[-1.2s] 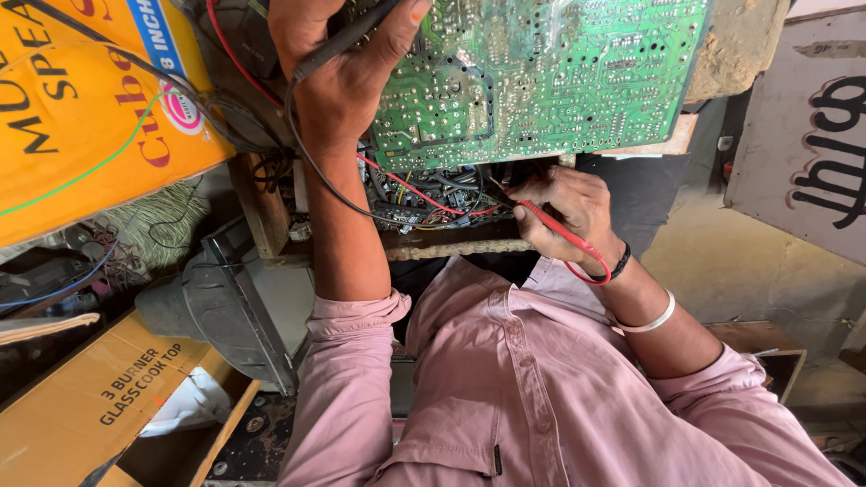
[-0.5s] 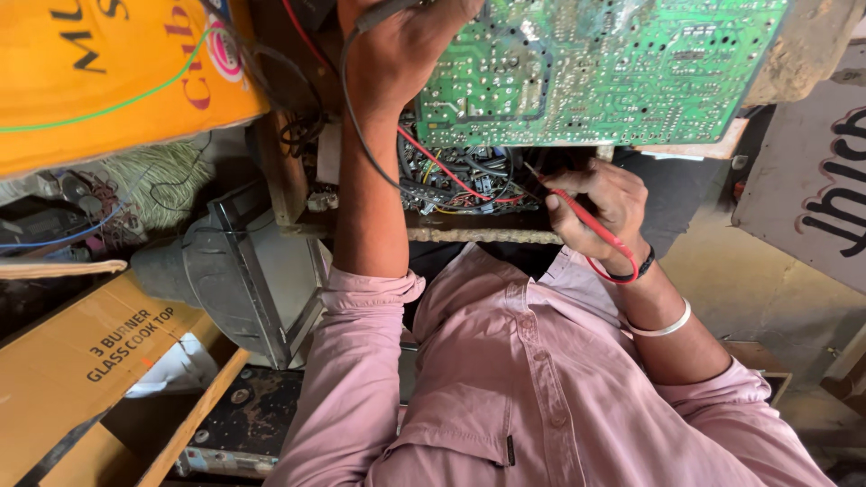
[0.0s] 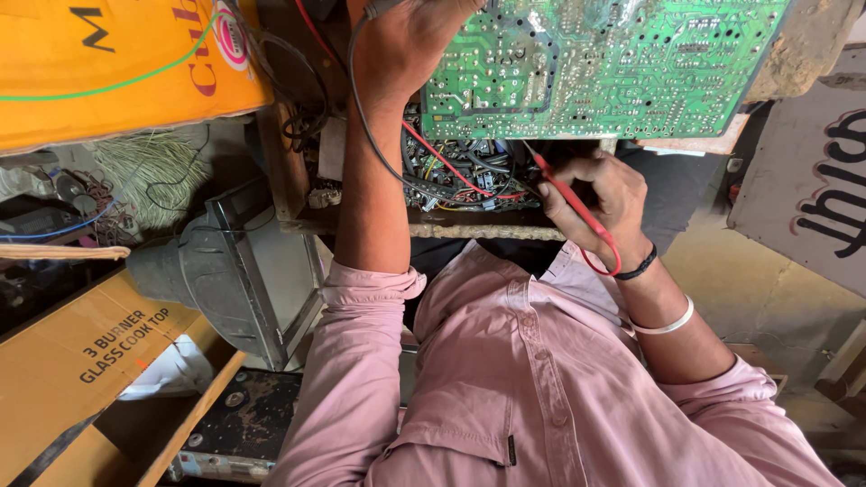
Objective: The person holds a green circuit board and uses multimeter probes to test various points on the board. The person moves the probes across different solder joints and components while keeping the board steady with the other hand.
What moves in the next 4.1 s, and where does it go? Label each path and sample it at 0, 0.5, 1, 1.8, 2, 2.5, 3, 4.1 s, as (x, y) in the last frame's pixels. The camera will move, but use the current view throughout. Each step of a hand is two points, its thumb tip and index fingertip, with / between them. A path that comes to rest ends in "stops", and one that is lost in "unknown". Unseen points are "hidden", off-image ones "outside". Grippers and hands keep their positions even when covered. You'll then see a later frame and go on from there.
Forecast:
red multimeter probe: (568, 196) (490, 164) stops
black multimeter probe: (383, 5) (375, 6) outside outside outside outside outside outside
small electronic component: hidden hidden hidden hidden (815, 52) (779, 44) (816, 57) hidden
right hand: (538, 178)/(558, 165) (597, 157)/(591, 138) (548, 177)/(545, 139) (678, 172)/(670, 165) (802, 65)/(822, 49) (782, 47)/(797, 39) (839, 54)/(826, 63) (546, 211)/(553, 213)

